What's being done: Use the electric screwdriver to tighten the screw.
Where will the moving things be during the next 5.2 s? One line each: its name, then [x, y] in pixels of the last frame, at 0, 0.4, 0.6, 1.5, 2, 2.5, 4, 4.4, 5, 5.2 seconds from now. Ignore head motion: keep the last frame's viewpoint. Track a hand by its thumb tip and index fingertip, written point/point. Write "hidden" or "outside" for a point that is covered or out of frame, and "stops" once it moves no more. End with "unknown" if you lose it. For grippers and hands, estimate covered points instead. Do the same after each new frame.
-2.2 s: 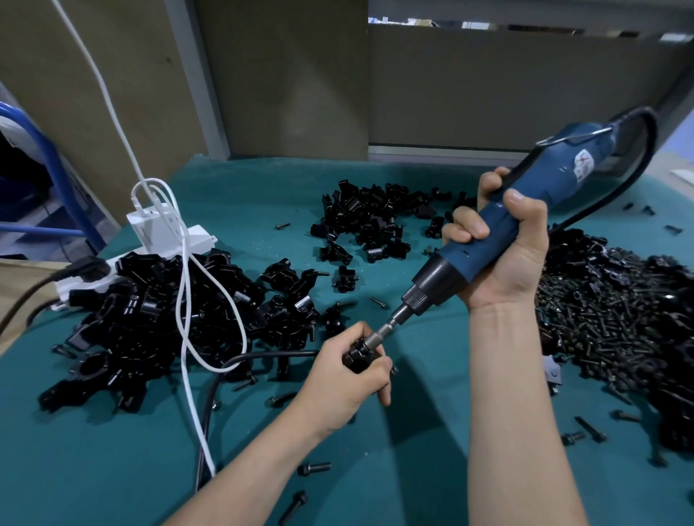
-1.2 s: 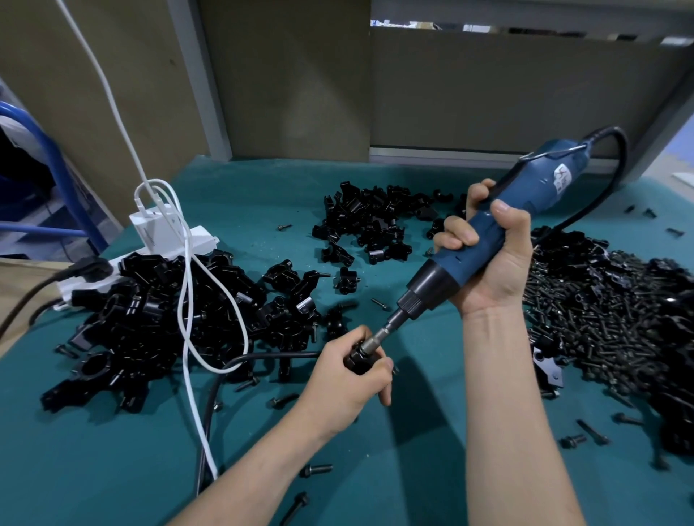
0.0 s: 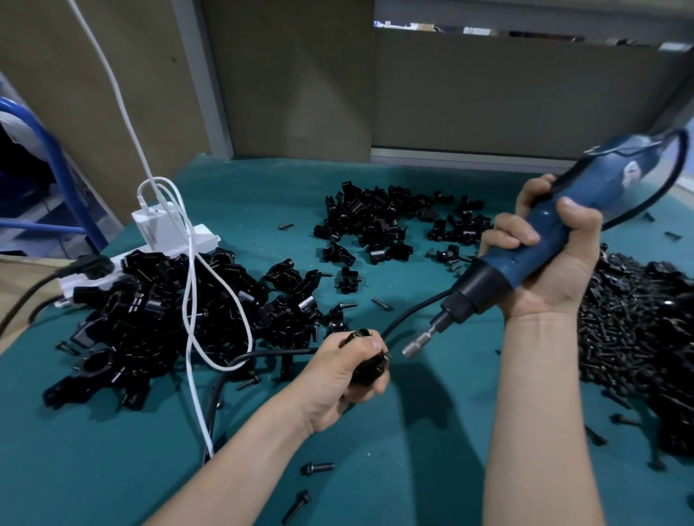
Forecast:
blue electric screwdriver: [537, 239] [521, 232] [515, 229] [508, 230] [510, 226] [505, 229] hidden hidden [563, 294] [493, 352]
black plastic clamp: [367, 361] [367, 363] [367, 364] [366, 365] [363, 363] [360, 361] [367, 382] [339, 331] [302, 264] [271, 249]
left hand: [386, 351]/[375, 360] [388, 351]/[377, 365] [388, 348]/[374, 364] [384, 345]/[380, 359] [379, 344]/[372, 356] [374, 343]/[366, 356] [397, 356]/[382, 376] unknown
right hand: [546, 201]/[539, 187] [519, 198]/[516, 185] [516, 200]/[512, 180] [515, 204]/[501, 180] [519, 200]/[498, 177] [514, 203]/[493, 176] unknown

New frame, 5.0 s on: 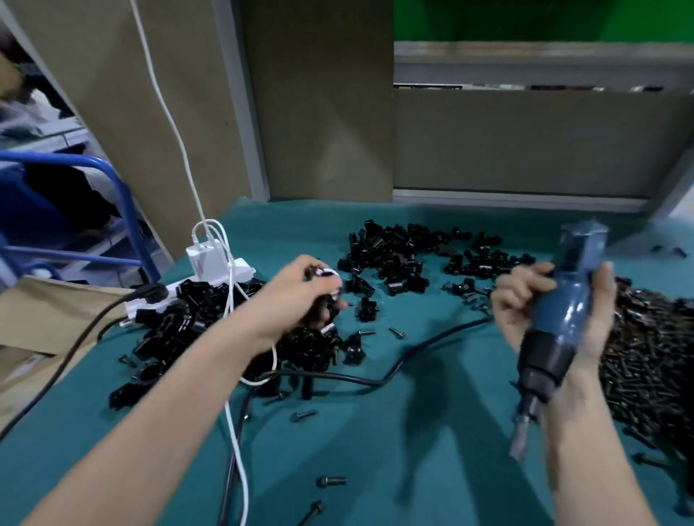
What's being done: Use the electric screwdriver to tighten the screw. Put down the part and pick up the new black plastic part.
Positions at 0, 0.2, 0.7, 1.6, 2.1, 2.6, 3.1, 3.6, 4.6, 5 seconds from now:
blue electric screwdriver: [560, 323] [503, 381] [464, 389] [467, 401] stops
black plastic clamp: [323, 293] [298, 280] [322, 305] hidden hidden hidden hidden hidden hidden hidden
black plastic clamp: hidden hidden hidden hidden [437, 265] [471, 344] [413, 353] [400, 348] [406, 379] [399, 373]
left hand: [337, 282]/[332, 283] [314, 291]/[304, 274] [333, 294]/[327, 275] [461, 273]/[446, 258] [448, 256]/[431, 262] [478, 332]/[486, 360] [395, 361]/[416, 335] [392, 345]/[404, 325] [390, 400]/[400, 366] [386, 392]/[388, 364]
right hand: [589, 252]/[543, 268] [510, 312]/[482, 330] [458, 345]/[491, 313] [467, 345]/[470, 322] [464, 345]/[468, 323] [483, 314]/[475, 290] [424, 341]/[418, 306] [380, 351]/[396, 294] [397, 391]/[389, 313] [386, 383]/[378, 312]

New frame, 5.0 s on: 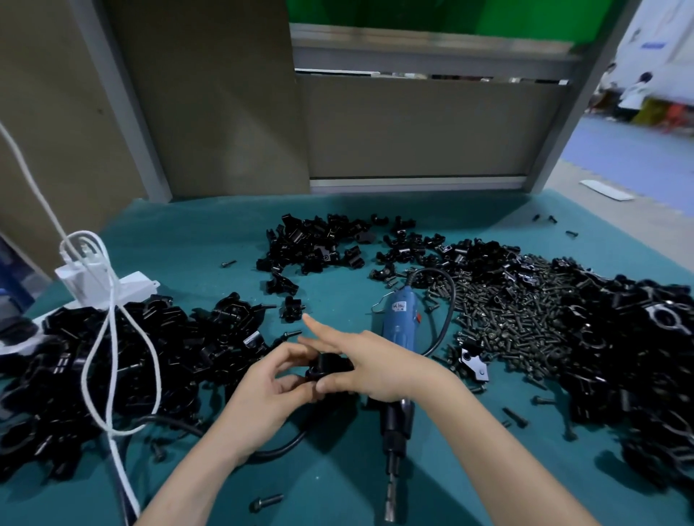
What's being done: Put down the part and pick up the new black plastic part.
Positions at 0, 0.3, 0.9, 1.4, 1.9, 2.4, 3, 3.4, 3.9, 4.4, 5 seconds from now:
dark metal screw: hidden hidden hidden hidden hidden hidden hidden hidden hidden [459, 278] [462, 264]
left hand: [317, 391]/[317, 362] [316, 386]/[319, 360] [314, 379]/[317, 354] [314, 379]/[314, 352] [318, 380]/[321, 349] [319, 380]/[324, 352] [317, 381]/[318, 355] [317, 381]/[318, 354] [317, 382]/[320, 356] stops
right hand: [316, 383]/[300, 311] [318, 386]/[297, 316] [327, 373]/[322, 348] [425, 303]/[417, 291] [512, 314]/[507, 312] [523, 288]/[523, 292] [459, 273]/[458, 269] [471, 268]/[476, 264] [468, 284]/[465, 281] [469, 284]/[460, 282] [462, 268]/[464, 261]

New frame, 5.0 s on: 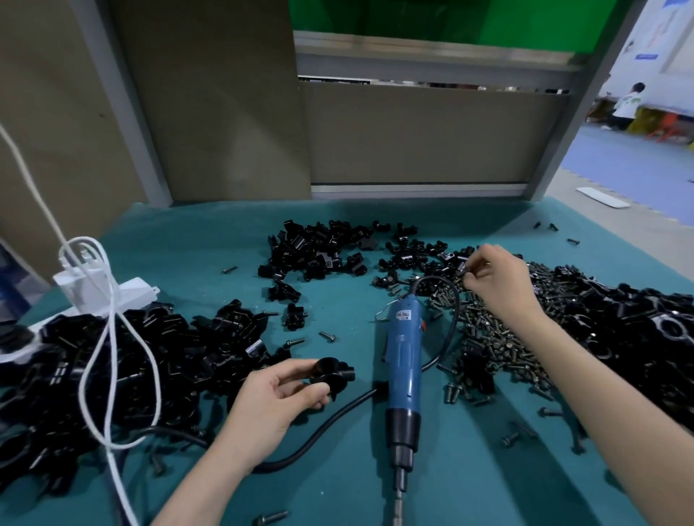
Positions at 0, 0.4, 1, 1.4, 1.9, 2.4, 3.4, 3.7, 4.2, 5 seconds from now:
dark metal screw: [466, 272] [340, 355] [333, 360] [328, 364] [322, 369] [324, 372] [322, 371] hidden hidden hidden
left hand: [325, 391]/[328, 365] [338, 393]/[333, 372] [337, 392]/[331, 387] [338, 392]/[334, 385] [335, 386]/[327, 371] [336, 395]/[331, 375] [334, 393]/[332, 372] [335, 394]/[335, 371] [334, 392]/[333, 367] [334, 394]/[335, 364]
right hand: [467, 277]/[468, 270] [351, 344]/[330, 336] [361, 396]/[345, 388] [349, 379]/[327, 372] [327, 349]/[330, 338] [334, 355]/[354, 352] [339, 361]/[336, 363] [352, 364]/[352, 364] [348, 350]/[349, 352] [347, 359]/[345, 360]

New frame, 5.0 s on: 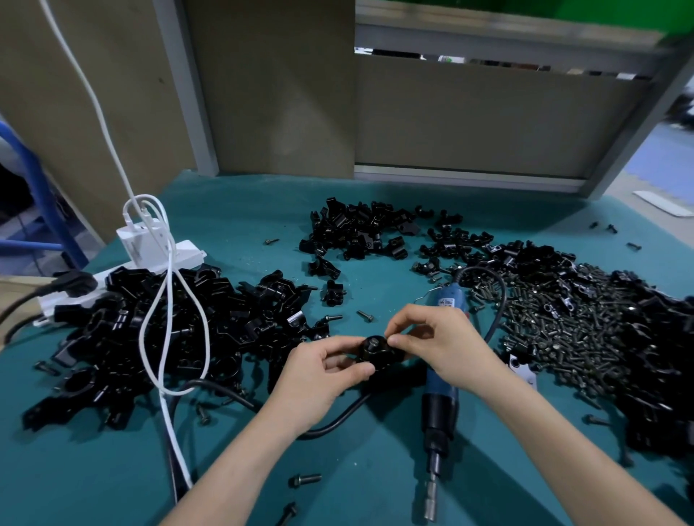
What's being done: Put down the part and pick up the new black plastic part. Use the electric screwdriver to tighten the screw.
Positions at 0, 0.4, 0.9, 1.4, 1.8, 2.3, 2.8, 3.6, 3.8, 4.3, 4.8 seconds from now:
blue electric screwdriver: [441, 384] [441, 384] [441, 384] [441, 384] [441, 384] [441, 384] [441, 384] [481, 256] [494, 270] [498, 278] [506, 279]
black plastic clamp: [377, 352] [378, 356] [370, 349] [374, 352] [385, 331] [379, 352] [363, 349] [358, 346] [366, 352] [372, 361] [380, 372]
dark metal screw: hidden hidden hidden [363, 347] [382, 316] [384, 338] [367, 331] [366, 331] [378, 337] [384, 348] [392, 358]
left hand: [373, 372]/[377, 343] [373, 372]/[379, 333] [369, 366]/[373, 343] [377, 370]/[381, 322] [389, 326]/[386, 307] [405, 336]/[408, 341] [385, 332]/[387, 344] [391, 342]/[371, 348] [396, 355]/[375, 354] [402, 365]/[379, 367] [409, 378]/[384, 378]
right hand: [388, 340]/[387, 340] [385, 341]/[387, 340] [371, 349]/[370, 335] [380, 358]/[375, 336] [393, 346]/[392, 321] [394, 375]/[394, 347] [444, 315]/[455, 306] [503, 204]/[479, 199] [521, 222]/[503, 224] [519, 233]/[508, 236] [524, 235]/[516, 232]

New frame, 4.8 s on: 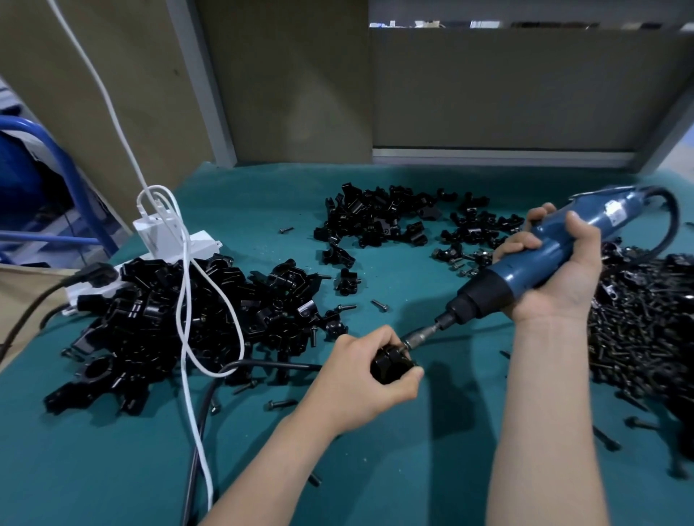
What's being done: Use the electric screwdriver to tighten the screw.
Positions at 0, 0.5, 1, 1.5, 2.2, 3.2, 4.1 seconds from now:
blue electric screwdriver: [532, 264] [530, 263] [524, 263] [520, 261] [549, 264] [554, 268] [550, 254]
black plastic clamp: [391, 364] [393, 368] [393, 368] [392, 370] [407, 377] [385, 360] [381, 358]
left hand: [422, 372]/[395, 372] [425, 374]/[401, 377] [424, 376]/[405, 375] [423, 374]/[403, 373] [432, 370]/[434, 386] [413, 354]/[404, 358] [405, 346]/[397, 357]
right hand: [555, 214]/[546, 211] [549, 215]/[543, 212] [544, 218]/[538, 214] [540, 216]/[531, 210] [591, 216]/[572, 191] [591, 224]/[572, 210] [586, 213]/[554, 195]

